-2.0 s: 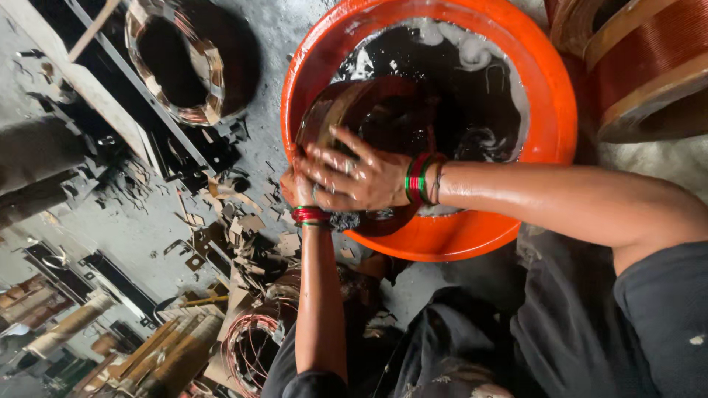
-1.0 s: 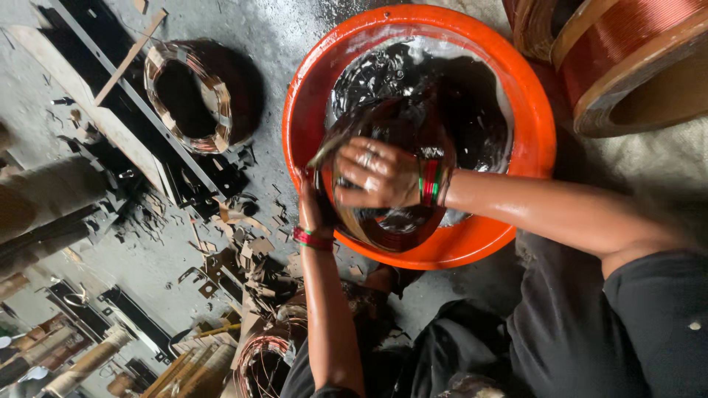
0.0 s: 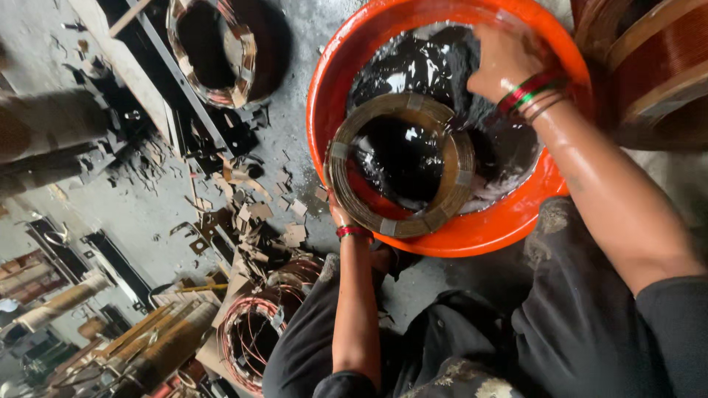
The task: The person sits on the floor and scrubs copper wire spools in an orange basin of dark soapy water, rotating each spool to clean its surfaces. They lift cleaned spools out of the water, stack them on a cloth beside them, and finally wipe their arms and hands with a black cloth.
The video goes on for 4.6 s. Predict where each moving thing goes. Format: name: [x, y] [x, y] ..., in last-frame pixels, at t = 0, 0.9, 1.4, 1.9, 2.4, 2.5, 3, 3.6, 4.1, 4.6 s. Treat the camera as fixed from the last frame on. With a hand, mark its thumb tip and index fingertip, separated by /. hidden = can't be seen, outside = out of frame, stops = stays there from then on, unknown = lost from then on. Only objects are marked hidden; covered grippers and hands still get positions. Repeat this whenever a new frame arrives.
copper wire spool with brown rims: [398, 164] [398, 171] [393, 146] [363, 140] outside outside outside outside stops
dark grey knitted scrubbing cloth: [469, 77] [480, 62] [480, 62] [480, 62] [480, 62] [480, 62] [480, 62] [480, 62] [468, 46] hidden
left hand: [322, 185]/[341, 178] [340, 198]/[359, 200] [345, 183]/[363, 186] [296, 174]/[316, 175] outside/[518, 27] [706, 20]/[666, 72] [629, 88]/[615, 85] [469, 112]/[496, 88] [308, 135]/[313, 110] [471, 31]/[459, 11]
right hand: [477, 75]/[475, 36] [436, 133]/[454, 113] [440, 98]/[465, 72] [428, 90]/[457, 65] outside outside outside outside [504, 59]/[484, 19] [459, 27]/outside

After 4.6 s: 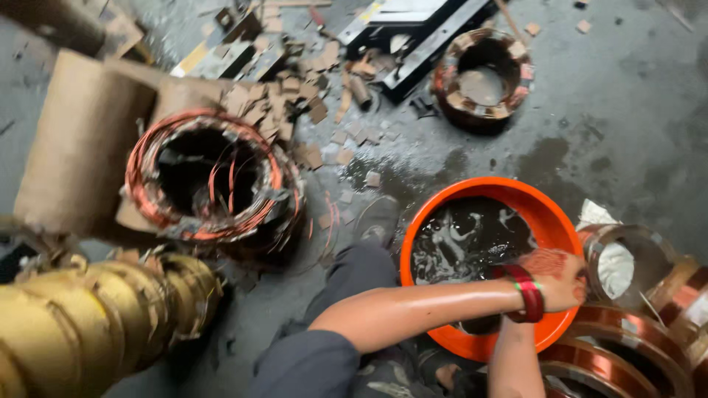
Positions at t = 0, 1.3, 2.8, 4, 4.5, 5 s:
dark grey knitted scrubbing cloth: hidden [559, 255] [499, 220] [510, 246] [532, 265] [537, 266]
left hand: [573, 289]/[571, 275] [561, 234]/[567, 218] [504, 197]/[512, 209] [506, 199]/[522, 212] [537, 238]/[528, 237] [546, 282]/[557, 266]
right hand: [518, 256]/[574, 264] [597, 285]/[573, 246] [497, 220]/[538, 222] [541, 278]/[543, 265] [593, 277]/[560, 270] [546, 240]/[529, 230]

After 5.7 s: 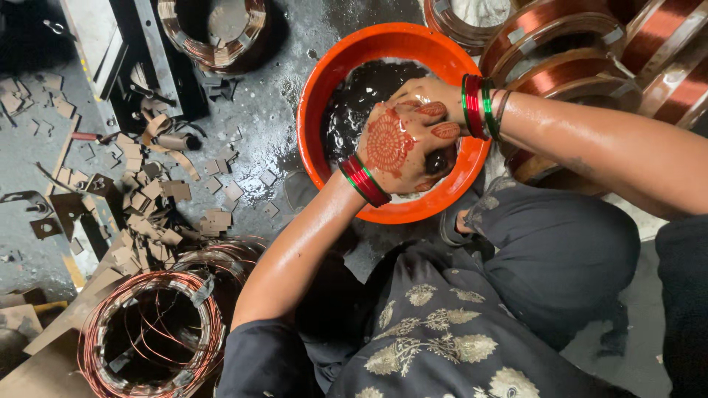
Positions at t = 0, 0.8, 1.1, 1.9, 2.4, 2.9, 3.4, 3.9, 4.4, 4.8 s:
copper wire spool with brown rims: [564, 166] [564, 166] [564, 166] [564, 166] [560, 163] [546, 165] [550, 168] [545, 167] [529, 170] [544, 173]
dark grey knitted scrubbing cloth: [436, 157] [416, 8] [592, 108] [566, 162] [596, 176] [542, 194] [534, 201] [571, 152] [566, 154] [513, 175]
left hand: [442, 172]/[456, 134] [397, 18]/[434, 25] [345, 52]/[358, 56] [483, 169]/[526, 118] [477, 180]/[513, 109] [460, 179]/[489, 105] [463, 176]/[499, 107] [464, 177]/[496, 111] [450, 181]/[478, 120] [488, 150]/[494, 108]
right hand: [406, 123]/[394, 117] [462, 4]/outside [631, 118]/[638, 93] [537, 155]/[560, 145] [624, 162]/[631, 172] [581, 183]/[582, 189] [561, 198]/[565, 209] [571, 154]/[585, 158] [559, 148]/[580, 152] [490, 178]/[500, 171]

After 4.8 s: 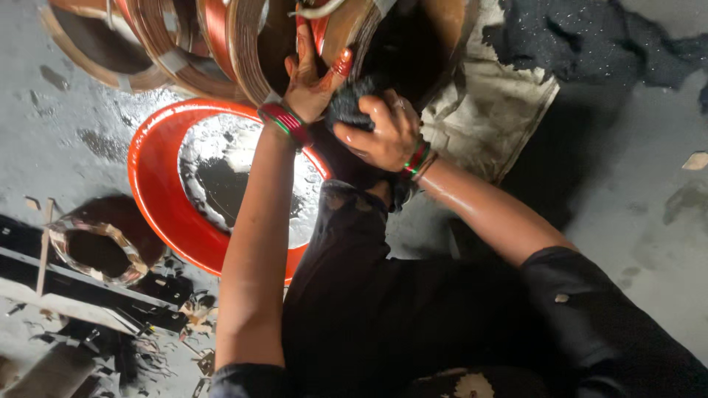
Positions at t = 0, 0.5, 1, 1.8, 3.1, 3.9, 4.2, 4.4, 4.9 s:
copper wire spool with brown rims: [393, 44] [392, 64] [387, 67] [385, 51] [390, 31] stops
dark grey knitted scrubbing cloth: [360, 102] [436, 84] [470, 37] outside outside outside outside outside outside
left hand: [339, 71]/[296, 24] [350, 53]/[301, 11] [352, 54]/[305, 16] [354, 51]/[305, 10] [345, 73]/[299, 32] [352, 78]/[301, 35] [349, 86]/[299, 38] [348, 88]/[298, 42] [362, 73]/[308, 25]
right hand: [347, 130]/[338, 126] [429, 124]/[416, 132] [478, 10]/[494, 0] outside outside outside [442, 6]/outside outside outside

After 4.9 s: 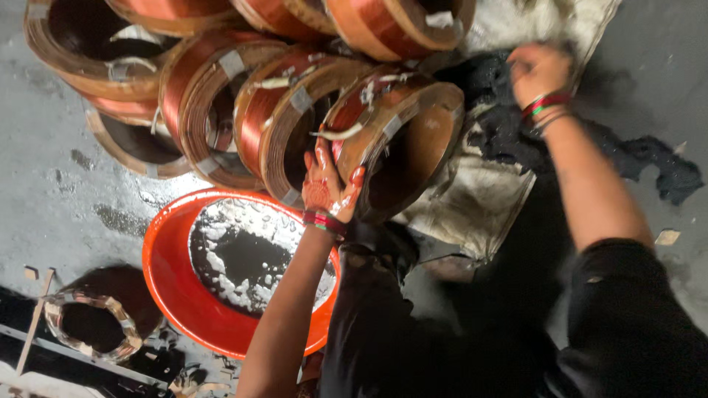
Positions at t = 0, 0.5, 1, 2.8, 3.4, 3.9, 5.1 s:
dark grey knitted scrubbing cloth: [487, 77] [470, 54] [479, 57] [525, 77] outside [502, 17] [508, 56]
long black rag: [603, 146] [603, 146] [592, 154] [651, 268] stops
left hand: [366, 165]/[320, 126] [371, 165]/[322, 128] [366, 158]/[319, 122] [367, 174]/[318, 135] [365, 176]/[319, 139] [365, 184]/[317, 144] [379, 162]/[331, 127]
right hand: [516, 64]/[510, 55] [458, 77]/[458, 48] [566, 175]/[578, 154] [490, 83]/[517, 51] [470, 4]/outside [515, 3]/outside [482, 47]/[508, 1]

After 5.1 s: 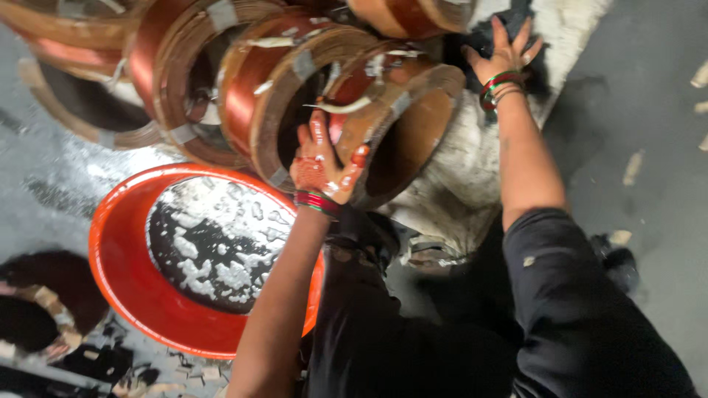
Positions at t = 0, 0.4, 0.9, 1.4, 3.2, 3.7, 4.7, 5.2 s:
copper wire spool with brown rims: [393, 124] [397, 120] [395, 120] [316, 185] stops
dark grey knitted scrubbing cloth: [500, 53] [460, 72] [443, 184] [417, 107] [58, 243] [104, 301] [246, 307] [136, 261]
left hand: [367, 149]/[317, 108] [371, 146]/[317, 102] [365, 127]/[316, 87] [241, 180]/[227, 156] outside [33, 266]/[48, 248] [213, 349]/[213, 309] [92, 277]/[103, 249]
right hand: [468, 44]/[498, 1] [437, 96]/[437, 55] [433, 199]/[416, 182] [415, 132]/[424, 102] outside outside/[67, 339] [173, 286]/[190, 279] [29, 273]/[62, 272]

